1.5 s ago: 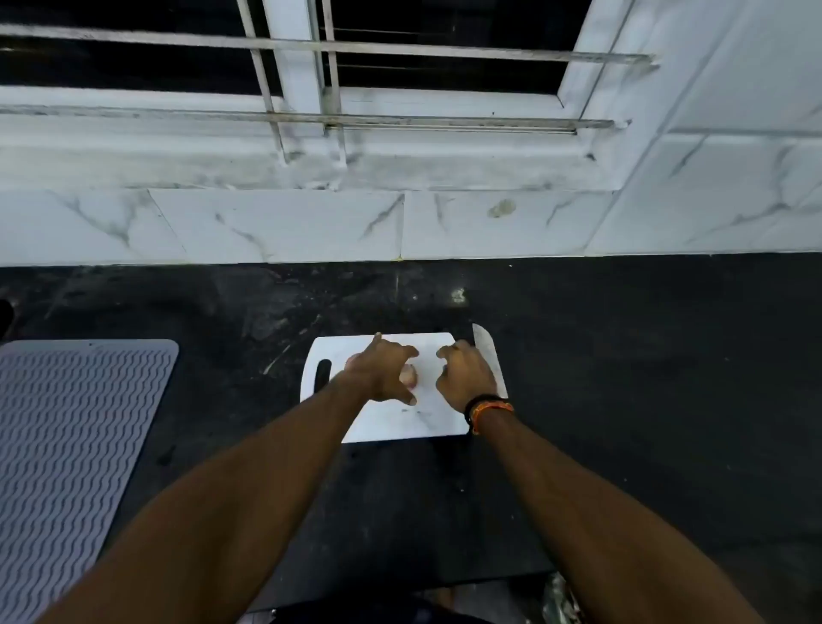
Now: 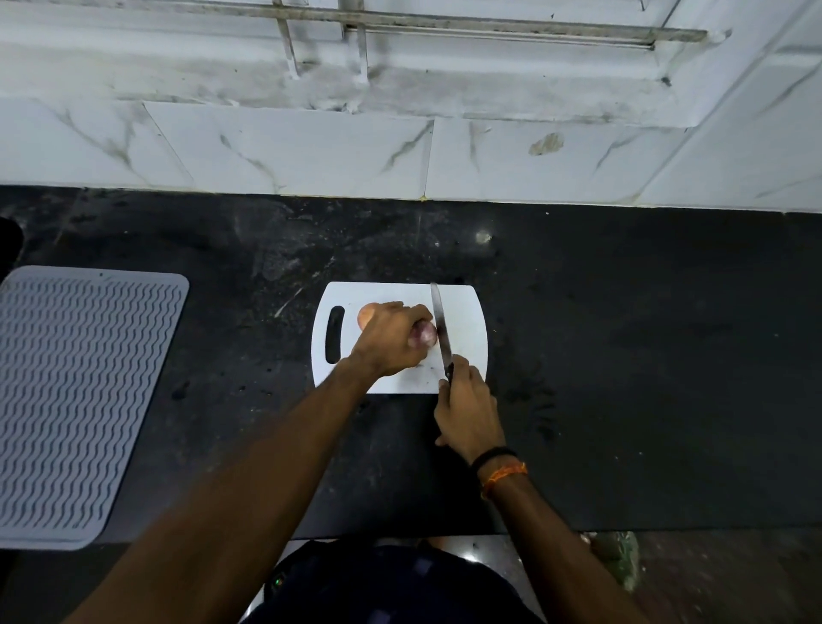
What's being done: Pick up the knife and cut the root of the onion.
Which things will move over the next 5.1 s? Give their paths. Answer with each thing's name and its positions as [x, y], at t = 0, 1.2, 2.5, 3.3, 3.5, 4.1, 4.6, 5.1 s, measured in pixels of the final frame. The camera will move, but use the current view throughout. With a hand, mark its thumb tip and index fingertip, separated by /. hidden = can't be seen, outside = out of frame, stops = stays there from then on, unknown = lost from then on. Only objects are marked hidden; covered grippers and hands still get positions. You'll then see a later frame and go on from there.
left hand: [429, 339]/[425, 321] [435, 330]/[430, 321] [431, 333]/[430, 326] [433, 344]/[431, 327] [437, 353]/[428, 329] [435, 351]/[431, 339] [433, 356]/[432, 336] [432, 351]/[425, 341]
right hand: [442, 380]/[448, 361] [443, 371]/[449, 365] [437, 362]/[444, 353] [446, 381]/[452, 366] [445, 383]/[452, 372] [449, 390]/[455, 380] [449, 374]/[454, 365] [447, 375]/[451, 363]

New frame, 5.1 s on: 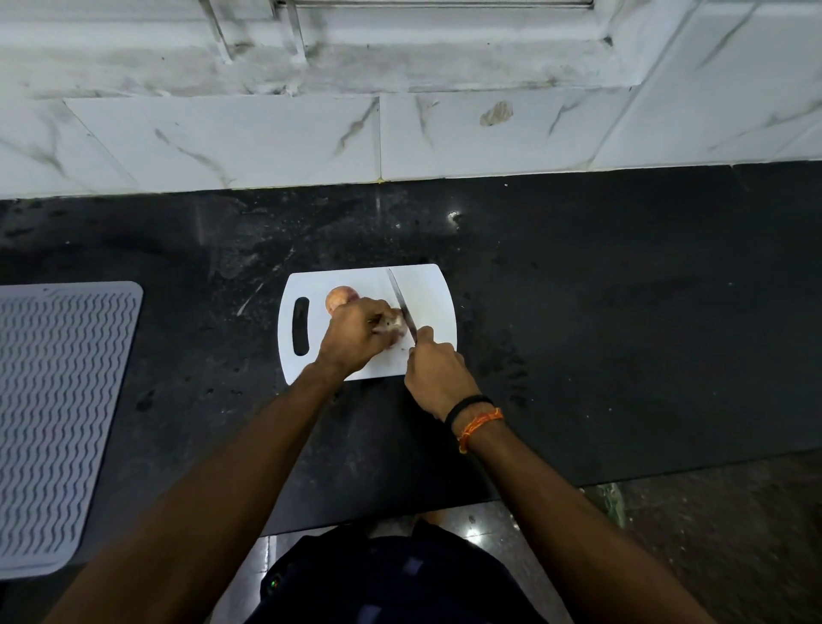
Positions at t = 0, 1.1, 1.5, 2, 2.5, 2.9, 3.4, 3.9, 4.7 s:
kitchen knife with black handle: [406, 313] [412, 320] [413, 328] [417, 322] [415, 316] [418, 321] [416, 322] [419, 343] [430, 336]
right hand: [414, 354]/[418, 341] [417, 355]/[422, 344] [420, 365]/[425, 354] [424, 353]/[430, 348] [418, 345]/[425, 341] [420, 354]/[426, 344] [422, 369]/[425, 353] [425, 397]/[428, 380] [432, 368]/[439, 370]

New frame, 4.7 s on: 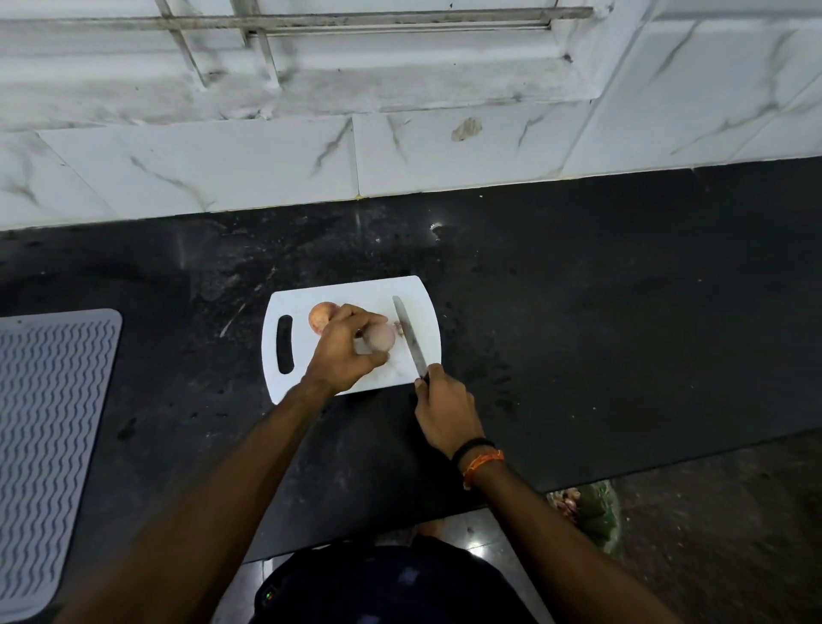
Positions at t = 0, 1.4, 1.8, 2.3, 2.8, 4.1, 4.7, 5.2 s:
kitchen knife with black handle: [414, 346] [397, 333] [397, 336] [394, 339] [393, 343] [391, 334] [399, 344] [395, 338]
small purple onion: [379, 336] [379, 340] [379, 342] [377, 341] [378, 346] [376, 339] [381, 349] [383, 354]
left hand: [384, 357]/[380, 323] [384, 350]/[381, 333] [383, 356]/[380, 336] [382, 352]/[375, 337] [384, 357]/[377, 340] [382, 351]/[374, 335] [386, 355]/[383, 340] [390, 359]/[384, 350]
right hand: [417, 378]/[424, 379] [399, 369]/[407, 358] [399, 372]/[407, 362] [397, 378]/[403, 369] [400, 384]/[405, 369] [390, 374]/[400, 356] [401, 378]/[409, 367] [403, 380]/[407, 364]

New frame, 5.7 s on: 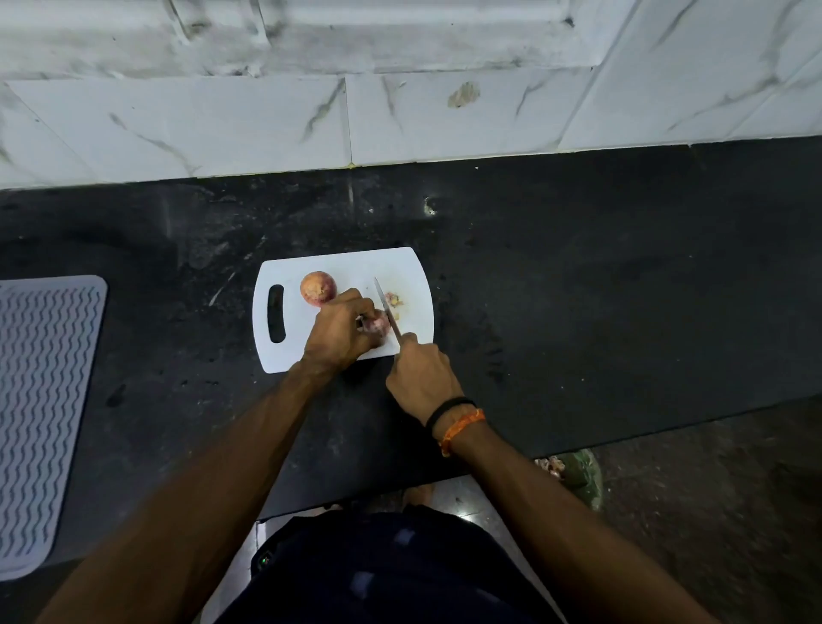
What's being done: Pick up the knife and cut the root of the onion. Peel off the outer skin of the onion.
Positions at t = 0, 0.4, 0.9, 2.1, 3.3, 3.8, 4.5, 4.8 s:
kitchen knife with black handle: [392, 319] [384, 310] [379, 312] [389, 339] [381, 285] [373, 279] [380, 268] [411, 257]
small purple onion: [375, 327] [365, 312] [363, 320] [355, 321] [362, 308] [368, 315] [366, 293] [364, 288]
left hand: [382, 331]/[376, 321] [373, 325]/[366, 303] [370, 327]/[366, 314] [364, 330]/[346, 311] [354, 322]/[364, 294] [360, 319]/[367, 301] [355, 288]/[362, 282] [356, 290]/[365, 283]
right hand: [399, 362]/[404, 349] [389, 347]/[397, 338] [387, 345]/[393, 336] [403, 379]/[408, 377] [400, 316]/[397, 337] [375, 295]/[414, 330] [391, 293]/[410, 331] [412, 280]/[431, 324]

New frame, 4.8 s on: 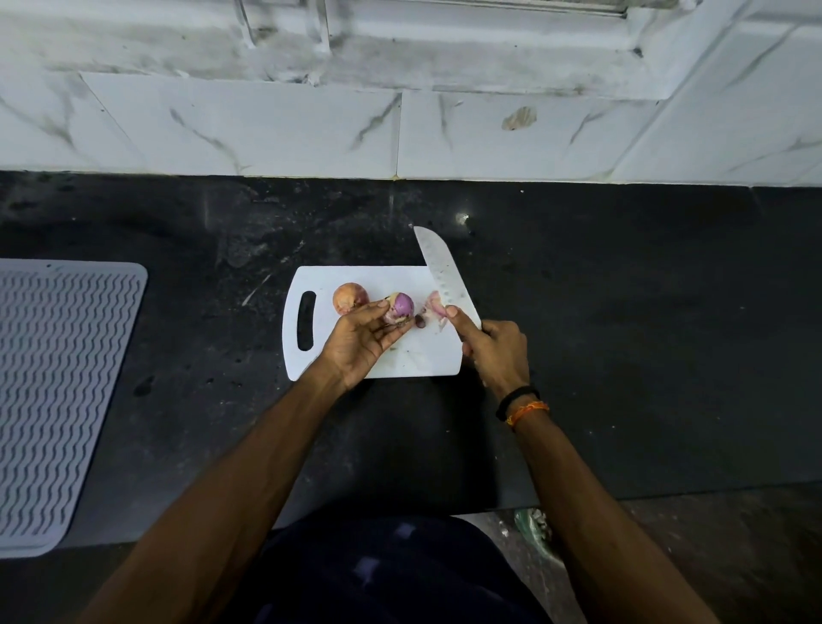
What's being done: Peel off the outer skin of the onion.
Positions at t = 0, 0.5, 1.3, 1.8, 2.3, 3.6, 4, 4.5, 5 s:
kitchen knife with black handle: [451, 283] [433, 286] [429, 276] [433, 291] [443, 283] [406, 285] [428, 295] [412, 286] [408, 282]
left hand: [390, 309]/[400, 303] [385, 314]/[395, 306] [384, 307]/[398, 305] [389, 321]/[390, 298] [387, 320]/[388, 302] [397, 335]/[390, 297] [386, 307]/[390, 296] stops
right hand: [449, 307]/[463, 353] [424, 333]/[444, 323] [434, 324]/[440, 314] [444, 333]/[448, 321] [431, 331]/[442, 318] [410, 314]/[428, 352] [423, 331]/[441, 349] [427, 317]/[445, 348] [411, 307]/[437, 339]

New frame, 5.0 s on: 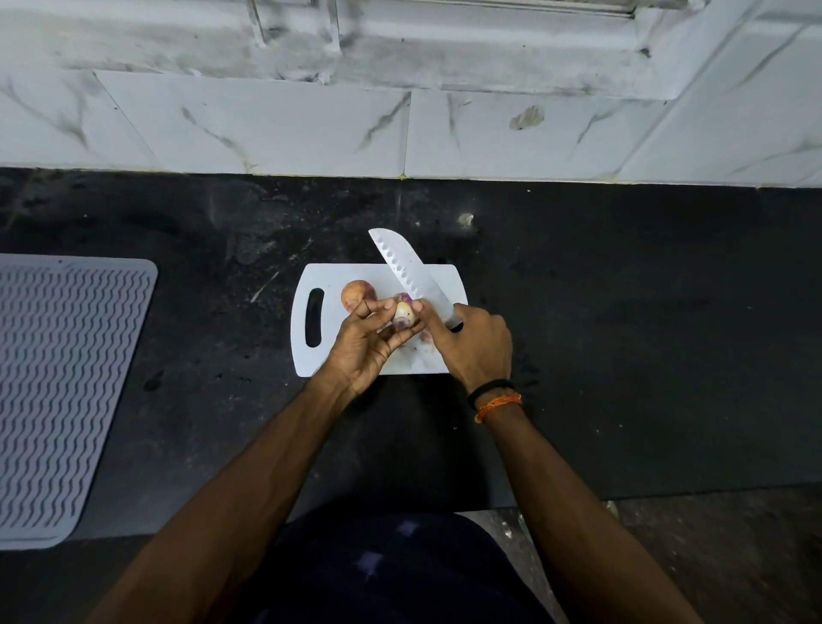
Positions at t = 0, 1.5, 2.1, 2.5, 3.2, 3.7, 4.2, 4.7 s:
left hand: [395, 306]/[398, 301] [404, 321]/[399, 285] [404, 317]/[404, 283] [404, 321]/[402, 282] [402, 322]/[401, 286] [408, 318]/[405, 293] [394, 301]/[400, 282] [394, 300]/[404, 283]

